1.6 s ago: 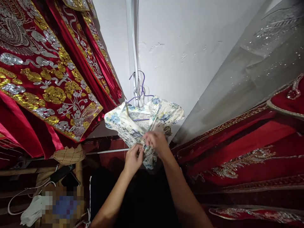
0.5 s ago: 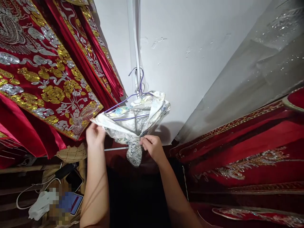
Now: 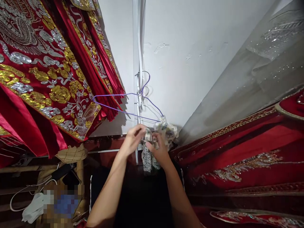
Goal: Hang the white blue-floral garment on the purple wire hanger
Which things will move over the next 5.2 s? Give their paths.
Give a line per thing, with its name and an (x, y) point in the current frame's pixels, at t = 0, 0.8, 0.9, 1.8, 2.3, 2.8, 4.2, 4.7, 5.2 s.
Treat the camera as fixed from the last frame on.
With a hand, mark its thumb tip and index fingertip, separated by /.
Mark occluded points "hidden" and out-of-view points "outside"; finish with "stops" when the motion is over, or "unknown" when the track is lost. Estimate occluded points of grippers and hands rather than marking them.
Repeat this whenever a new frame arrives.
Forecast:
white blue-floral garment: (156, 142) (136, 143) (136, 142) (144, 142) (148, 140) (148, 138) (128, 142) (139, 134) (130, 133)
purple wire hanger: (135, 103) (135, 103) (135, 103) (152, 108) (145, 107) (143, 103) (129, 103) (136, 100) (133, 99)
left hand: (145, 129)/(147, 133) (114, 139)/(113, 143) (111, 136)/(110, 138) (114, 109)/(117, 108) (115, 106)/(120, 103) (114, 109)/(114, 114) (101, 95)/(109, 99) (110, 120)/(110, 117) (122, 139)/(123, 136)
right hand: (147, 143)/(149, 136) (151, 117)/(151, 117) (154, 120)/(155, 121) (163, 130)/(160, 131) (178, 123)/(178, 119) unknown

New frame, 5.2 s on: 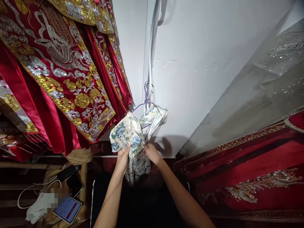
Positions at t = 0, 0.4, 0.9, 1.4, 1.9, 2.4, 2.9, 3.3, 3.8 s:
white blue-floral garment: (136, 139) (144, 137) (149, 134) (144, 137) (140, 134) (155, 139) (147, 160) (143, 152) (146, 148)
left hand: (129, 144)/(130, 141) (146, 157)/(142, 150) (145, 155)/(146, 158) (144, 129)/(146, 121) (110, 111)/(112, 112) (136, 139)/(136, 142) (143, 135)/(149, 137) (128, 146)/(127, 150) (119, 131)/(118, 135)
right hand: (143, 143)/(144, 155) (149, 150)/(151, 161) (147, 136)/(147, 142) (149, 115)/(147, 121) (147, 134)/(146, 141) (154, 148)/(153, 156) (149, 147)/(148, 147) (158, 125)/(157, 127) (161, 129)/(161, 130)

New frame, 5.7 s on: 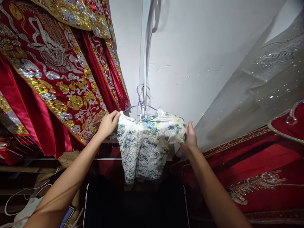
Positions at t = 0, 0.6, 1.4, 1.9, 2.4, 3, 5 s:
white blue-floral garment: (146, 142) (139, 172) (140, 145) (138, 142) (134, 142) (145, 139) (143, 145)
purple wire hanger: (143, 111) (122, 129) (158, 112) (144, 114) stops
left hand: (120, 114)/(120, 118) (127, 120)/(126, 126) (119, 129)/(126, 128) (124, 147)/(124, 144) unknown
right hand: (185, 119)/(176, 120) (149, 159)/(140, 150) (160, 129)/(172, 111) (149, 141)/(150, 124) (141, 155)/(140, 167) (138, 161)/(137, 172) (144, 153)/(144, 162)

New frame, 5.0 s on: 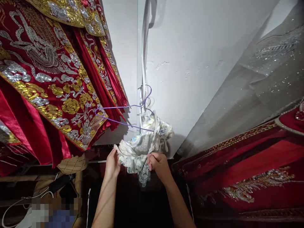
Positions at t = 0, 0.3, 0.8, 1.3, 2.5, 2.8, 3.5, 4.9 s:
white blue-floral garment: (145, 147) (143, 163) (139, 166) (146, 164) (142, 158) (146, 150) (140, 156) (154, 152)
purple wire hanger: (135, 114) (135, 114) (135, 114) (135, 114) (135, 114) (135, 114) (153, 119) (146, 114)
left hand: (118, 146)/(118, 147) (132, 145)/(133, 148) (135, 142)/(141, 135) (132, 160)/(127, 166) (119, 159)/(117, 162) (117, 136)/(119, 134) (121, 124)/(124, 118) (127, 116)/(127, 112)
right hand: (147, 155)/(147, 165) (150, 148)/(145, 153) (137, 151)/(134, 143) (161, 139)/(159, 135) (161, 133)/(162, 135) (168, 133)/(171, 136) (163, 141)/(160, 142) unknown

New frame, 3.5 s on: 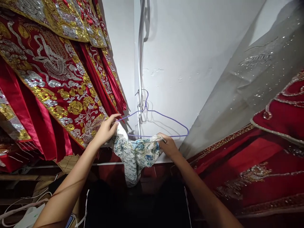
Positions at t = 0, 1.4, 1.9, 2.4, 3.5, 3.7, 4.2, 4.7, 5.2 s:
white blue-floral garment: (136, 153) (149, 150) (147, 146) (149, 157) (122, 138) (131, 135) (133, 143) (130, 143) (134, 143)
purple wire hanger: (150, 120) (142, 115) (146, 112) (127, 128) (129, 104) (137, 104) (134, 112) stops
left hand: (119, 124)/(123, 119) (125, 117)/(125, 114) (123, 114)/(119, 117) (134, 120)/(136, 125) (93, 141)/(106, 137) (108, 147)/(113, 143) (119, 153)/(123, 153) (126, 160)/(126, 154) (124, 155)/(119, 151)

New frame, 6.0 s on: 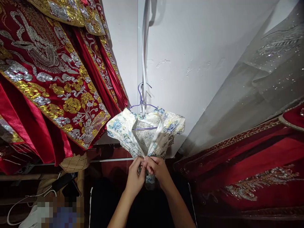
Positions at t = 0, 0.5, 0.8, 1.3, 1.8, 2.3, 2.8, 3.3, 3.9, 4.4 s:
white blue-floral garment: (145, 138) (138, 141) (140, 142) (141, 137) (142, 137) (150, 151) (144, 170) (134, 158) (135, 153) (134, 156)
left hand: (145, 165)/(147, 169) (147, 166)/(147, 168) (141, 141)/(144, 136) (132, 121)/(133, 120) (106, 138)/(107, 136) (139, 144)/(138, 147) (141, 160)/(143, 167) (112, 153)/(116, 153) (107, 146)/(109, 147) (120, 119)/(124, 114)
right hand: (145, 155)/(145, 166) (145, 110)/(143, 119) (145, 118)/(143, 127) (142, 129)/(143, 137) (139, 154)/(141, 164) (155, 148)/(155, 156) (147, 152)/(147, 152) (149, 133)/(146, 129) (152, 135)/(150, 133) (157, 136)/(153, 127)

